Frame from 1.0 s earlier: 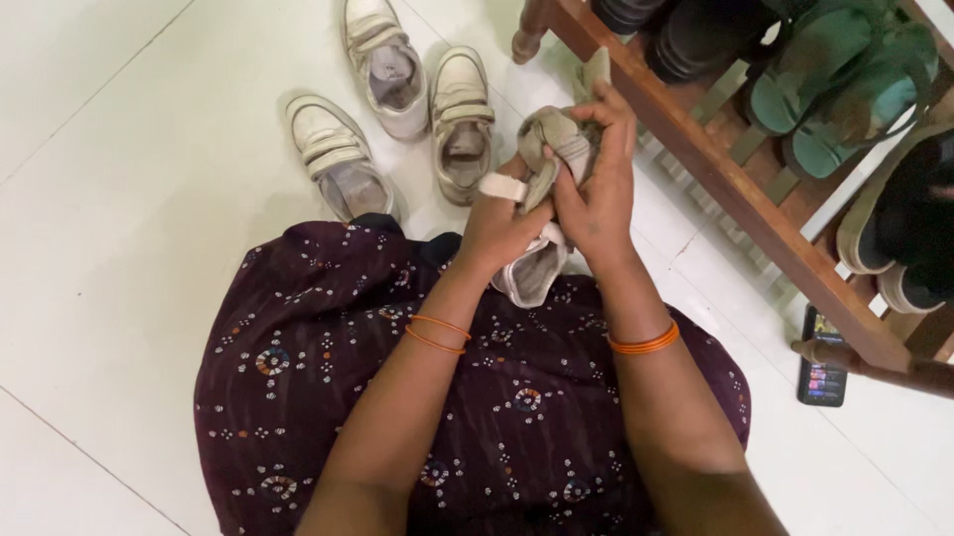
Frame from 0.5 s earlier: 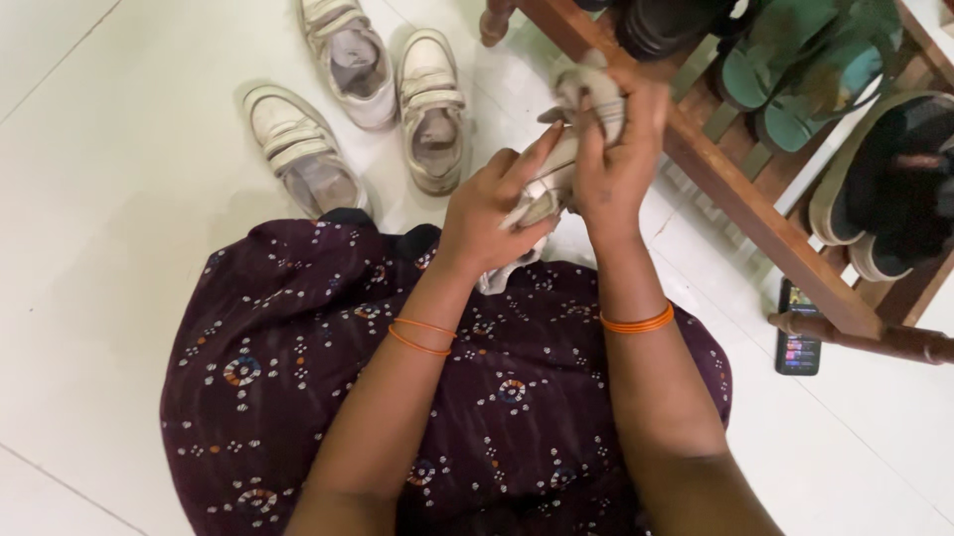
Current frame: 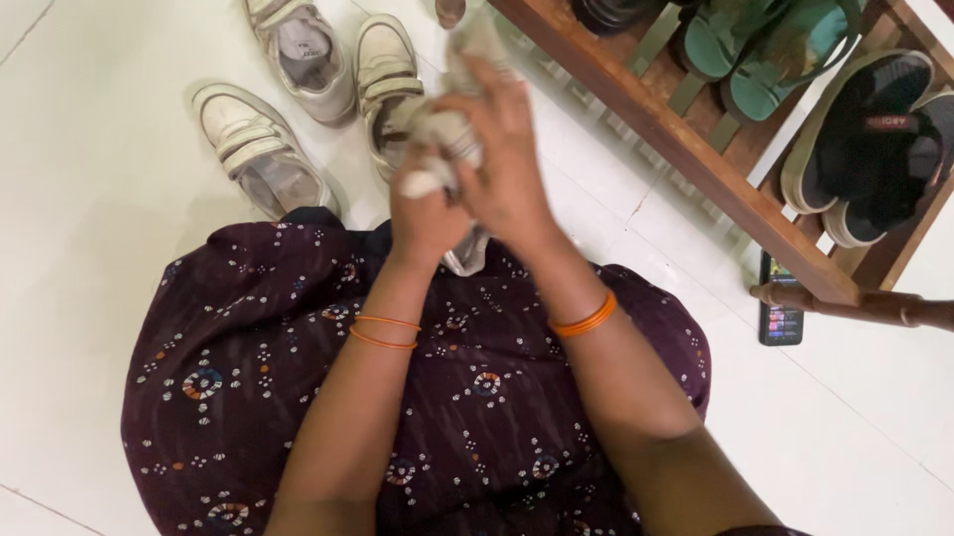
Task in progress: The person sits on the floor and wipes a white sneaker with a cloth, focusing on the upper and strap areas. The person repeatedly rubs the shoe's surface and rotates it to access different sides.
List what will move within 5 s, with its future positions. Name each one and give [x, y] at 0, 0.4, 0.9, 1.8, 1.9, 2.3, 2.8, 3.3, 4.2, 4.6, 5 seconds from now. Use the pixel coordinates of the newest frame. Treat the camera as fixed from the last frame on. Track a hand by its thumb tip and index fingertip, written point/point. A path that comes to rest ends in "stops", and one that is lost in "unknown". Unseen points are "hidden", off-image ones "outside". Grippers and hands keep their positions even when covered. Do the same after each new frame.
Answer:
white velcro sneaker: [459, 182] [443, 167] [511, 170] [423, 125] [397, 121] [489, 158] [472, 183] [456, 165] [422, 198] [410, 208] [411, 220]
beige cleaning cloth: [459, 104] [423, 95] [541, 65] [469, 87] [454, 110] [512, 86] [468, 97] [440, 110] [428, 141] [418, 159] [438, 136]
left hand: [479, 166]/[447, 111] [428, 141]/[408, 107] [498, 156]/[486, 93] [375, 110]/[368, 79] [348, 112]/[337, 80] [463, 125]/[457, 76] [458, 143]/[459, 118] [446, 147]/[432, 112] [391, 165]/[399, 151] [382, 180]/[393, 163] [374, 177]/[379, 145]
right hand: [448, 145]/[440, 101] [441, 139]/[438, 65] [537, 75]/[524, 59] [477, 111]/[472, 107] [460, 128]/[456, 126] [509, 99]/[526, 51] [470, 131]/[465, 64] [429, 175]/[427, 93] [442, 194]/[444, 131] [419, 197]/[414, 134] [455, 179]/[465, 112]

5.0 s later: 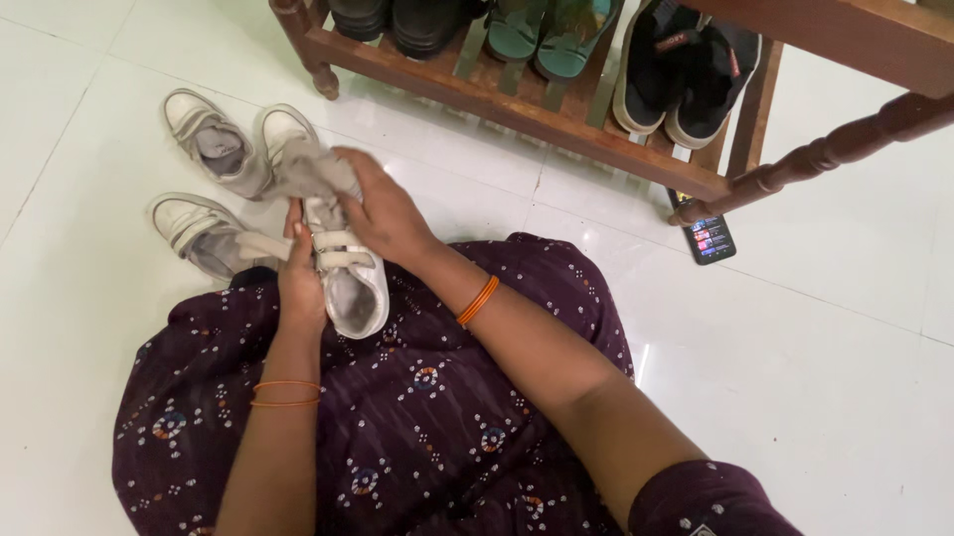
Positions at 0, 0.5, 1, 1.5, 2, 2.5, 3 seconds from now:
white velcro sneaker: [340, 250] [277, 232] [294, 237] [336, 242] [239, 222] [371, 248] [390, 238]
beige cleaning cloth: [313, 173] [305, 188] [311, 188] [348, 136] [277, 216] [334, 174] [343, 167]
left hand: [292, 222]/[297, 197] [228, 223]/[234, 194] [240, 225]/[253, 196] [277, 218]/[298, 187] [193, 243]/[204, 206] [337, 224]/[345, 212] [374, 217]/[367, 191]
right hand: [341, 202]/[329, 149] [324, 224]/[328, 184] [322, 228]/[317, 171] [356, 166]/[362, 120] [309, 241]/[271, 184] [338, 207]/[309, 170] [364, 179]/[345, 140]

